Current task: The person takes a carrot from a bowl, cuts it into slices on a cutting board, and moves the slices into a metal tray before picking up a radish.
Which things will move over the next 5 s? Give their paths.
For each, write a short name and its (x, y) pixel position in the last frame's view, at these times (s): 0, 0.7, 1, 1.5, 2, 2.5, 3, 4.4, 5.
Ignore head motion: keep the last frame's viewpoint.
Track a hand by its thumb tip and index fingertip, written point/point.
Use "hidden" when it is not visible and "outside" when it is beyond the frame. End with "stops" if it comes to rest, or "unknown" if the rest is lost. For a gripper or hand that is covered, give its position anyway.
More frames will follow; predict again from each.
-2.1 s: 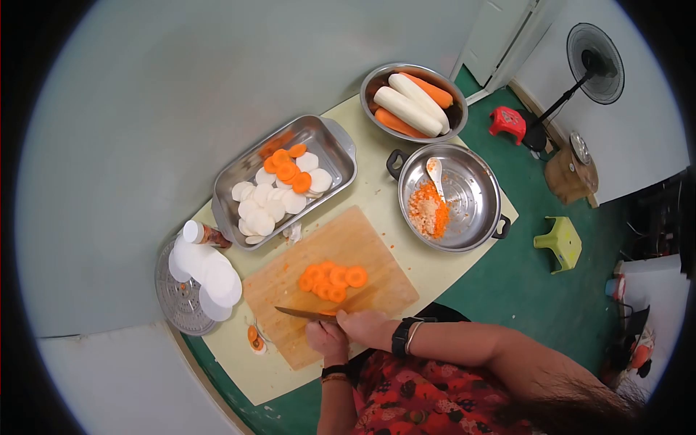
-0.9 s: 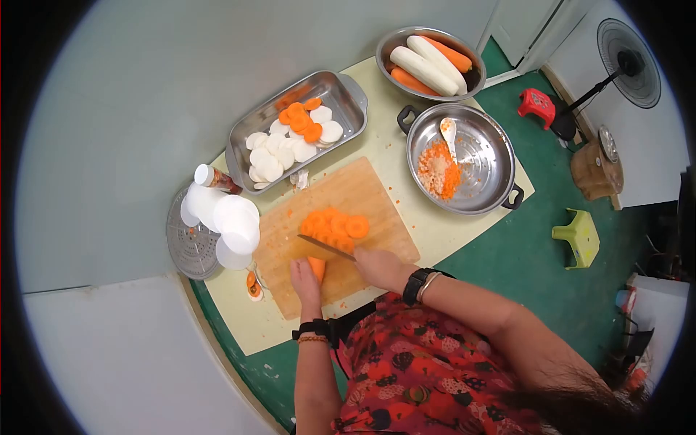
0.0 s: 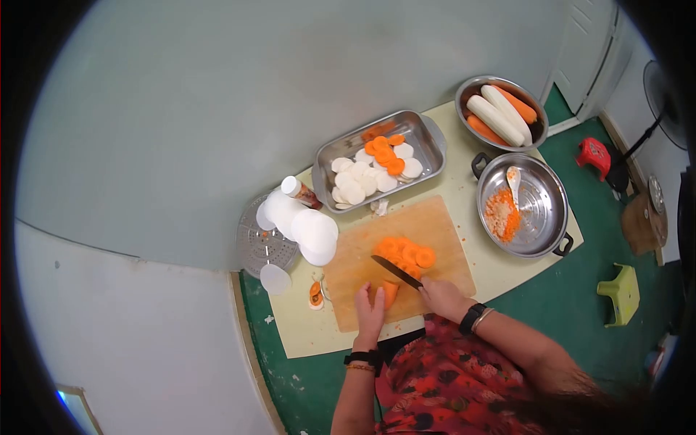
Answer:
stack of white round paper liners: (302, 225) (302, 225) (302, 225) (302, 225) (302, 222) (299, 221) (294, 219) (279, 216) (272, 214)
single white round paper liner: (275, 279) (275, 278) (279, 269) (302, 237) (315, 236) (304, 229) hidden hidden hidden
left hand: (377, 290)/(365, 283) (275, 283)/(260, 284) (286, 279)/(284, 275) (302, 248)/(304, 246) (315, 246)/(313, 248) (310, 238)/(300, 243) (302, 237)/(290, 242) (308, 234)/(298, 213) (296, 224)/(271, 215)

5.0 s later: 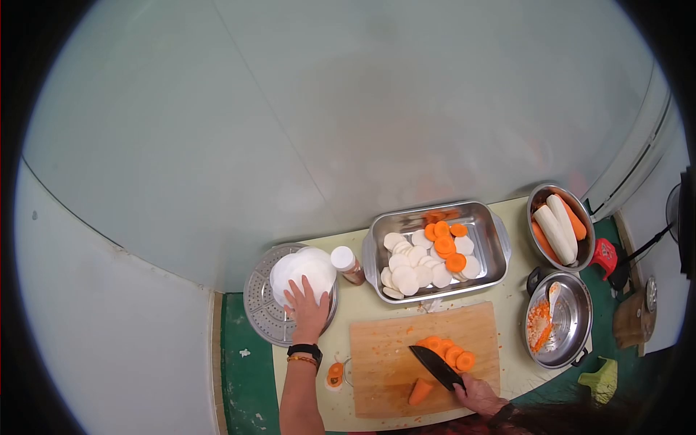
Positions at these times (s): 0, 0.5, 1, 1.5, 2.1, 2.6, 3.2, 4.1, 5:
black kitchen knife: (438, 368) (439, 368) (439, 368) (440, 368) (439, 369) (431, 378) (432, 388) (433, 389) (422, 384)
white-capped seasoning bottle: (347, 264) (344, 262) (284, 269) (282, 269) (288, 272) stops
left hand: (332, 297)/(302, 277) (360, 266)/(336, 251) (297, 269)/(274, 258) (300, 275)/(260, 259) (401, 382)/(388, 372) (429, 392)/(419, 384) (429, 387)/(419, 384) (427, 386)/(422, 384) (422, 391)/(415, 386)
right hand: (455, 387)/(461, 380) (455, 388)/(461, 381) (455, 387)/(461, 379) (456, 387)/(462, 380) (456, 386)/(459, 382) (455, 397)/(458, 393) (460, 405)/(461, 403) (459, 407)/(460, 402) (453, 403)/(454, 400)

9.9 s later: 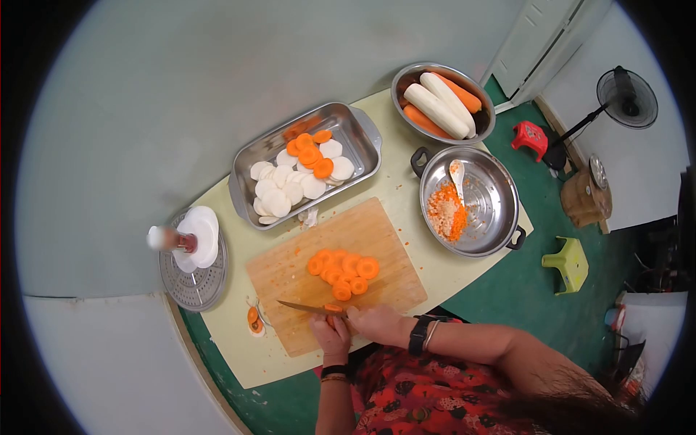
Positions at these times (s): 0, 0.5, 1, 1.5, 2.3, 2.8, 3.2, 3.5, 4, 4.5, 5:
black kitchen knife: (315, 310) (316, 311) (322, 311) (316, 306) (377, 258) (398, 257) (374, 273) (367, 272) (366, 270) (352, 230) (367, 224)
pile of carrot slices: (343, 271) (343, 271) (343, 271) (343, 271) (343, 274) (351, 272) (349, 279) (345, 275) (346, 272) (321, 220) (308, 158)
left hand: (338, 317)/(329, 311) (340, 314)/(337, 310) (336, 316)/(334, 309) (337, 317)/(331, 311) (357, 313)/(323, 282) (354, 304)/(337, 249) (353, 295)/(331, 260) (355, 289)/(333, 260) (360, 283)/(339, 258) (333, 227)/(308, 201) (346, 268)/(326, 240)
right hand: (356, 321)/(360, 318) (359, 323)/(360, 319) (364, 323)/(364, 319) (352, 319)/(354, 314) (400, 282)/(407, 282) (412, 280)/(417, 283) (391, 294)/(394, 296) (379, 295)/(380, 298) (377, 292)/(377, 295) (357, 250)/(360, 258) (377, 249)/(380, 260)

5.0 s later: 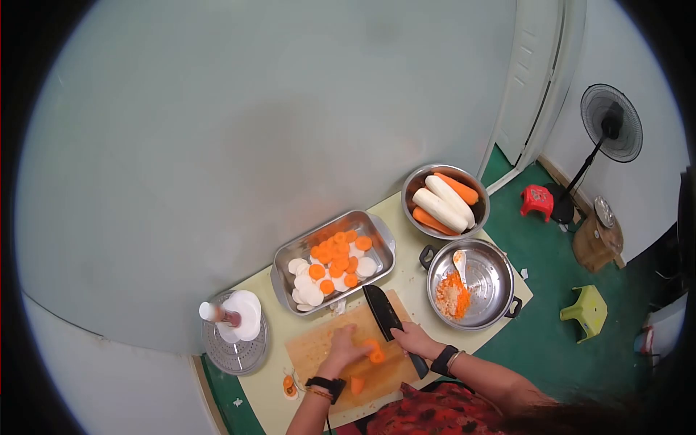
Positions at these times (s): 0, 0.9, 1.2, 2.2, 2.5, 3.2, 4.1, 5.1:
black kitchen knife: (384, 312) (408, 327) (404, 334) (371, 364) (360, 368) (363, 371) (352, 363) (367, 373)
carrot piece: (357, 385) (357, 385) (357, 385) (369, 376) stops
left hand: (369, 345)/(353, 323) (341, 298)/(334, 293) (332, 314)/(323, 313) (377, 375)/(360, 368) (373, 375)/(363, 370) stops
right hand: (392, 330)/(395, 338) (416, 347)/(420, 354) (412, 354)/(416, 361) (394, 376)/(400, 373) (390, 381)/(396, 378) (397, 383)/(398, 381) (381, 374)/(382, 371) (398, 384)/(399, 380)

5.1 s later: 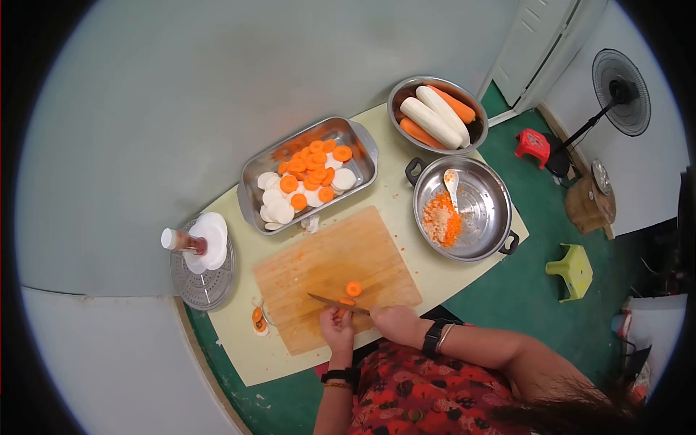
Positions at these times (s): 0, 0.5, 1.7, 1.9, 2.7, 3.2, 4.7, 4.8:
black kitchen knife: (341, 304) (325, 293) (340, 304) (338, 304) (332, 300) (335, 304) (333, 305) (339, 307)
right hand: (377, 320)/(378, 315) (359, 309)/(360, 305) (375, 320)/(378, 317) (373, 320)/(375, 316) (362, 315)/(369, 312) (370, 322)/(373, 318) (361, 320)/(370, 317) (367, 323)/(376, 320)

